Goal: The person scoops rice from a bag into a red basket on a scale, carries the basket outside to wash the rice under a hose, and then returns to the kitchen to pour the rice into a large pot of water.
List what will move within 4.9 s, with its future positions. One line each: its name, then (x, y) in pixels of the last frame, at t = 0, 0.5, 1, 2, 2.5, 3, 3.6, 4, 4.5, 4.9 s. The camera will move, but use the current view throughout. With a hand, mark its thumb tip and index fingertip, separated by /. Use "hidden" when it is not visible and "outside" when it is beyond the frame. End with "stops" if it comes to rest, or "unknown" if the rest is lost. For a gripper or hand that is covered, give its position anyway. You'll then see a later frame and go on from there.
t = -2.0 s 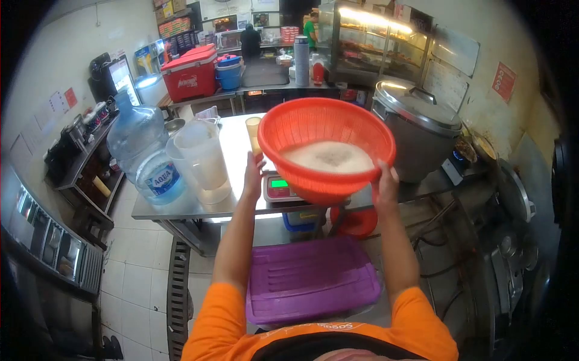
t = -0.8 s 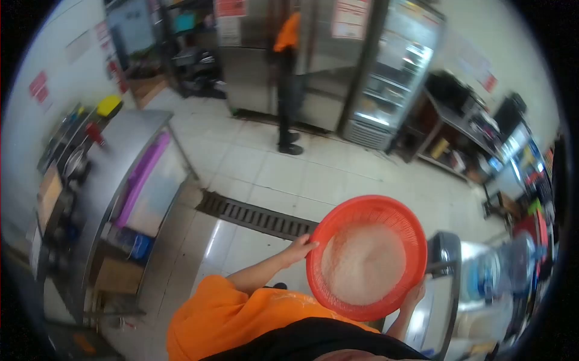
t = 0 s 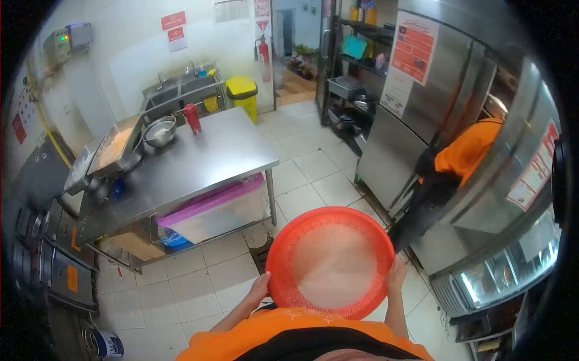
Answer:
red plastic basket of rice: (330, 262) (349, 171) (330, 116) (287, 77) (279, 67) (289, 64) (302, 58) (301, 52) (291, 49) (280, 54)
left hand: (270, 272)/(279, 276) (307, 166)/(307, 173) (303, 124)/(302, 130) (270, 85)/(267, 87) (264, 74)/(262, 75) (274, 67)/(272, 70) (290, 59)/(288, 61) (290, 53)/(288, 55) (282, 51)/(280, 52) (272, 56)/(270, 58)
right hand: (398, 256)/(392, 260) (399, 178)/(397, 182) (365, 107)/(363, 113) (310, 71)/(309, 75) (299, 62)/(299, 65) (307, 61)/(306, 64) (320, 55)/(320, 59) (316, 50)/(316, 53) (304, 45)/(303, 48) (292, 50)/(292, 52)

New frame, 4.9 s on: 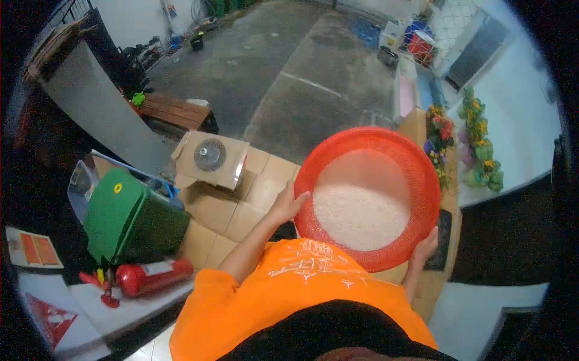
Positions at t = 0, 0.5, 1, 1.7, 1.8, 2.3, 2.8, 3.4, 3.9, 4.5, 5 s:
red plastic basket of rice: (367, 199) (342, 136) (323, 98) (287, 63) (284, 56) (279, 35) (260, 19) (251, 11) (237, 5) (227, 3) (216, 2)
left hand: (307, 194)/(298, 185) (304, 140)/(297, 135) (293, 104)/(287, 104) (270, 74)/(266, 74) (268, 68)/(264, 70) (263, 42)/(260, 42) (250, 28)/(247, 29) (240, 14)/(238, 16) (229, 11)/(227, 14) (220, 7)/(217, 9) (212, 6)/(211, 8)
right hand: (435, 228)/(430, 223) (394, 151)/(390, 151) (364, 104)/(361, 106) (312, 57)/(311, 60) (308, 49)/(307, 52) (300, 32)/(299, 35) (276, 12)/(275, 14) (267, 7)/(267, 9) outside outside outside

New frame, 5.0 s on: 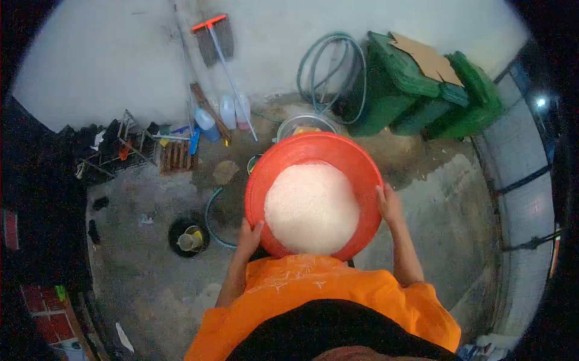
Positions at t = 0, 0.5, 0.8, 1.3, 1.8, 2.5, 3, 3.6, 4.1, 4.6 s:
red plastic basket of rice: (314, 196) (299, 147) (291, 145) (291, 148) (288, 161) (291, 143) (292, 141) (290, 147) (287, 144) (300, 154)
left hand: (261, 221)/(254, 217) (260, 167)/(256, 168) (258, 151)/(251, 158) (256, 162)/(250, 164) (257, 157)/(251, 162) (260, 146)/(256, 152) (262, 146)/(259, 152) (263, 148)/(257, 149) (265, 159)/(254, 154) (261, 170)/(256, 169)
right hand: (378, 188)/(382, 190) (338, 136)/(341, 133) (324, 141)/(326, 143) (323, 135)/(324, 138) (348, 39)/(353, 40) (358, 41)/(358, 42) (331, 76)/(330, 73) (323, 157)/(325, 158) (320, 147)/(324, 142) (332, 147)/(336, 144)

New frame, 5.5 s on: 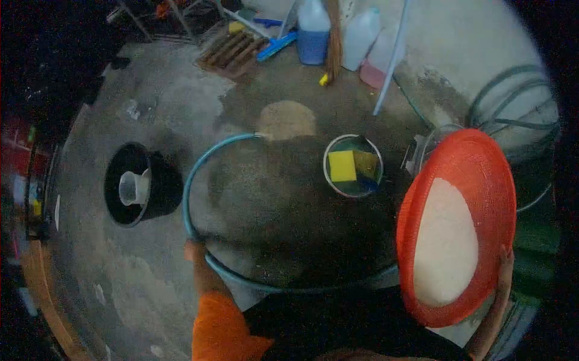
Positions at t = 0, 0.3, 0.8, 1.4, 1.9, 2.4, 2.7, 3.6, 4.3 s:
blue-green water hose: (188, 221) (170, 192) (131, 108) (412, 268) (476, 200) (468, 202) (457, 220) (461, 202) (463, 231)
left hand: (202, 243)/(194, 244) (183, 226)/(172, 221) (119, 330)/(139, 294) (387, 344)/(379, 314) (468, 217)/(453, 184) (476, 225)/(447, 214) (461, 237)/(441, 212) (441, 214)/(428, 194) (460, 262)/(441, 246)

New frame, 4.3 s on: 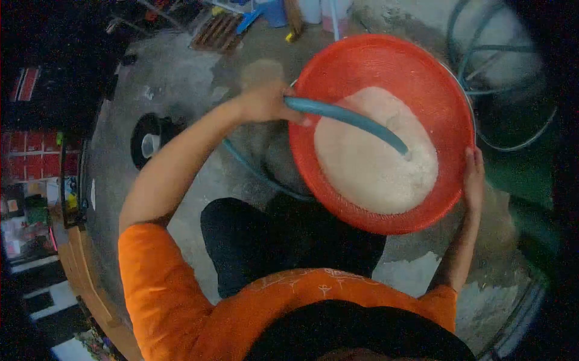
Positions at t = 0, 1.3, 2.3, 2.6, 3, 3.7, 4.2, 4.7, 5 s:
blue-green water hose: (312, 106) (309, 102) (316, 115) (313, 83) (313, 113) (323, 87) (329, 80) (331, 77) (335, 69)
left hand: (306, 129)/(287, 118) (288, 113)/(282, 107) (301, 118)/(297, 95) (305, 92)/(278, 86) (310, 84)/(296, 85) (319, 85)/(299, 59) (332, 71)/(306, 66) (332, 64)/(303, 68) (334, 59)/(305, 67)
right hand: (469, 152)/(468, 145) (365, 166)/(367, 147) (403, 175)/(397, 148) (407, 174)/(398, 150) (406, 175)/(398, 149) (396, 173)/(390, 155) (382, 124)/(393, 116) (398, 162)/(401, 137) (335, 140)/(334, 118)

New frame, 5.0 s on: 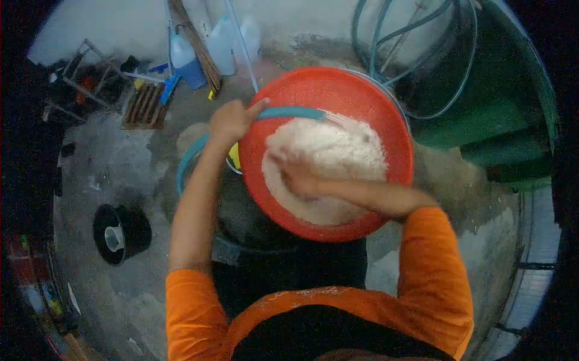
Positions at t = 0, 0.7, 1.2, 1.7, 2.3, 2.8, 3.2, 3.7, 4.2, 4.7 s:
right hand: (286, 173)/(278, 155) (329, 179)/(321, 158) (283, 183)/(278, 168) (344, 153)/(342, 127) (287, 163)/(284, 145) (348, 156)/(346, 133) (322, 127)/(325, 123) (338, 175)/(329, 149) (339, 158)/(341, 149) (295, 192)/(288, 163)

